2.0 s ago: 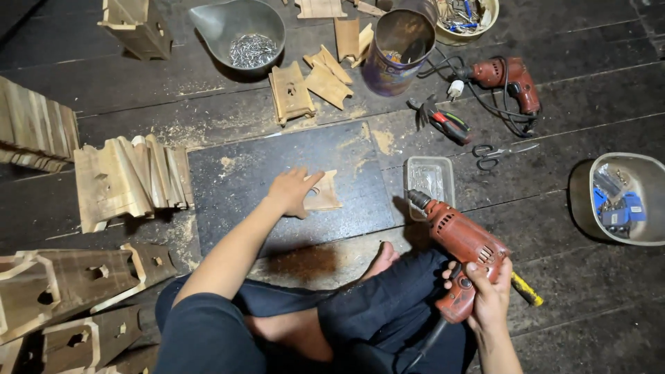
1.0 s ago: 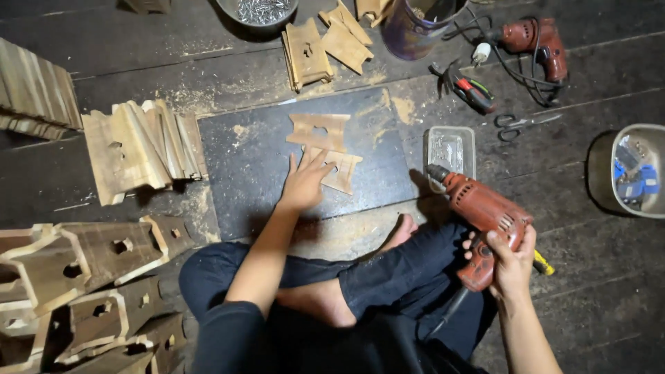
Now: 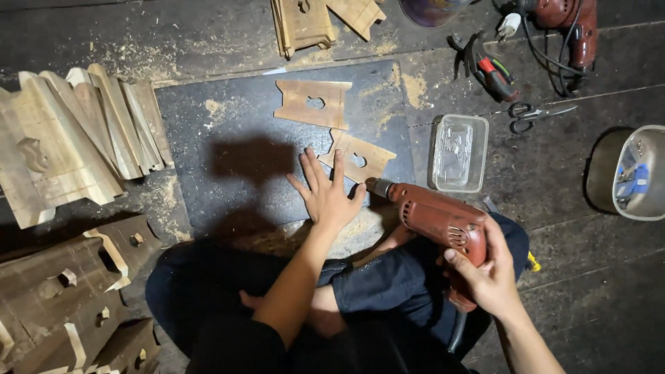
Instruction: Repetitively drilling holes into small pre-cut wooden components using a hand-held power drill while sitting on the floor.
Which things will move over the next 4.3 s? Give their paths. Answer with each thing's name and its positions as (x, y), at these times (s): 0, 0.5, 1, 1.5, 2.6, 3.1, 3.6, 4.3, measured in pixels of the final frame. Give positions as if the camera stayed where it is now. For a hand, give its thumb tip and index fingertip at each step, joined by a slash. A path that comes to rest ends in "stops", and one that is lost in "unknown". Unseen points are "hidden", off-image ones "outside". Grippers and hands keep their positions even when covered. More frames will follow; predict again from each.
red corded power drill: (442, 221) (438, 222) (413, 218) (408, 222) (374, 197) (399, 205) (411, 212) (397, 209)
left hand: (363, 186)/(337, 150) (365, 189)/(336, 152) (361, 203)/(338, 154) (360, 197)/(336, 158) (338, 179)/(325, 164) (354, 188)/(327, 158) (352, 189)/(333, 160) (362, 195)/(332, 161)
right hand: (451, 258)/(471, 213) (445, 256)/(464, 210) (429, 257)/(443, 202) (414, 266)/(430, 202) (379, 234)/(388, 168) (413, 246)/(422, 176) (420, 241)/(436, 188) (403, 243)/(411, 180)

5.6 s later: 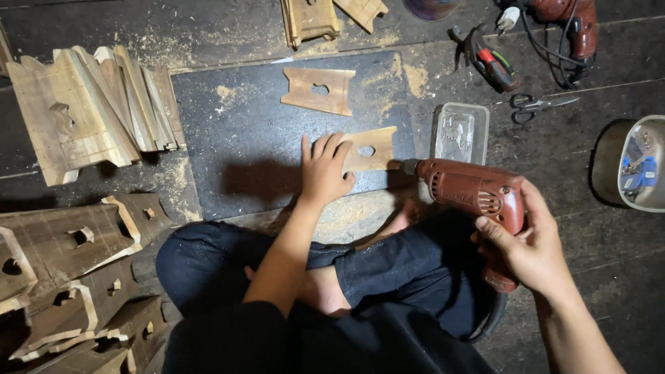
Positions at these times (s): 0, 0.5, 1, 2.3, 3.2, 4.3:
red corded power drill: (473, 193) (461, 197) (459, 186) (448, 155) (456, 206) (424, 203)
small wooden panel with cutout: (366, 151) (363, 170) (374, 163) (379, 163) (373, 159) (373, 158)
left hand: (351, 172)/(346, 145) (352, 186)/(349, 152) (383, 161)/(370, 133) (384, 174)/(374, 140) (373, 187)/(342, 148) (381, 192)/(343, 148)
right hand: (482, 226)/(502, 177) (470, 230)/(486, 181) (467, 215)/(486, 171) (460, 180)/(465, 132) (468, 237)/(482, 189) (427, 237)/(440, 175)

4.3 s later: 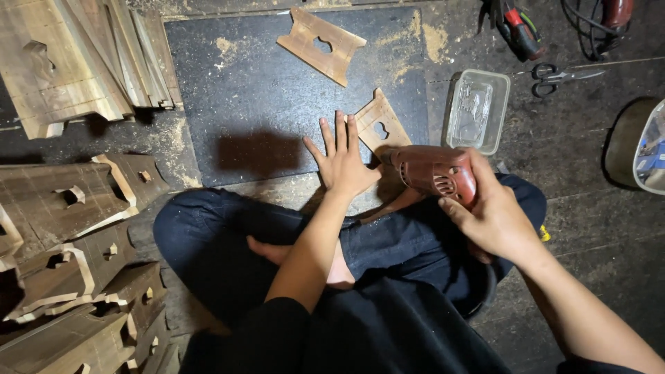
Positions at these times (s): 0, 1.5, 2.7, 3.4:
red corded power drill: (434, 173) (403, 138) (428, 150) (530, 178)
small wooden panel with cutout: (380, 129) (375, 116) (379, 119) (383, 119)
left hand: (386, 164)/(349, 117) (366, 137)/(346, 112) (367, 141)/(348, 105) (376, 150)/(343, 101)
right hand: (435, 209)/(453, 145) (410, 173)/(425, 110) (433, 184)/(442, 130) (542, 220)/(587, 157)

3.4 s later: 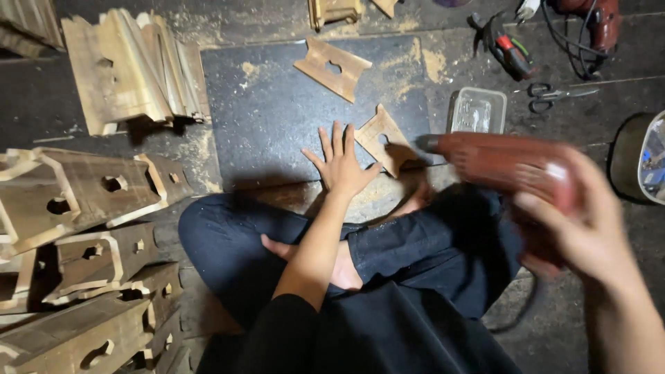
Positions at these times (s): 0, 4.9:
red corded power drill: (509, 169) (573, 294)
right hand: (524, 204)/(553, 147) (515, 198)/(547, 198)

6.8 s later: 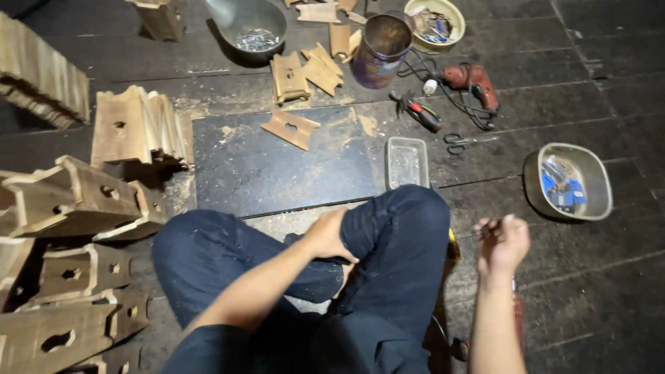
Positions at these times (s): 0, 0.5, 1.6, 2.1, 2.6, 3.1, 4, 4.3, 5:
red corded power drill: (516, 317) (516, 317) (516, 317) (477, 278) (421, 223) (366, 169) (340, 169) (330, 167) hidden
small wooden panel with cutout: (291, 128) (291, 128) (300, 150) (301, 163) (307, 165) (312, 165) (314, 166) (316, 167) (306, 165)
left hand: (355, 261)/(350, 216) (355, 207)/(349, 181) (302, 166)/(296, 145) (310, 177)/(289, 160) (310, 182)/(281, 163) (312, 183)/(285, 161) (312, 183)/(286, 161) (316, 193)/(284, 162) (296, 171)/(269, 147)
right hand: (516, 213)/(509, 222) (473, 245)/(485, 241) unknown

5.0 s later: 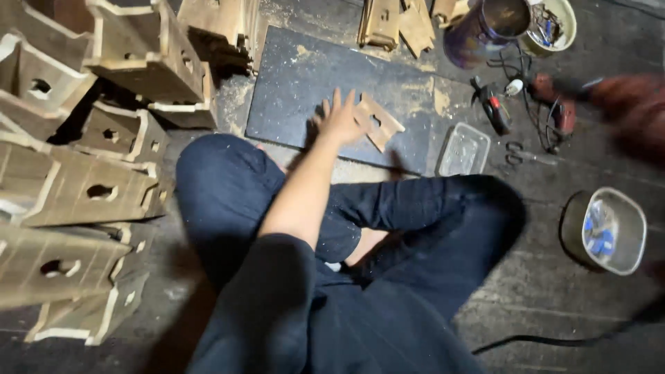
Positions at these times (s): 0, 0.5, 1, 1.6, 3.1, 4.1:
red corded power drill: hidden hidden (571, 122) (446, 97) (405, 105) (429, 118)
small wooden panel with cutout: (375, 122) (383, 119) (383, 119) (379, 139) (379, 143) (381, 146)
left hand: (373, 126)/(353, 88) (328, 97)/(332, 82) (366, 121)/(357, 99) (355, 133)/(347, 109) (359, 134)/(356, 120) (367, 147)/(357, 119)

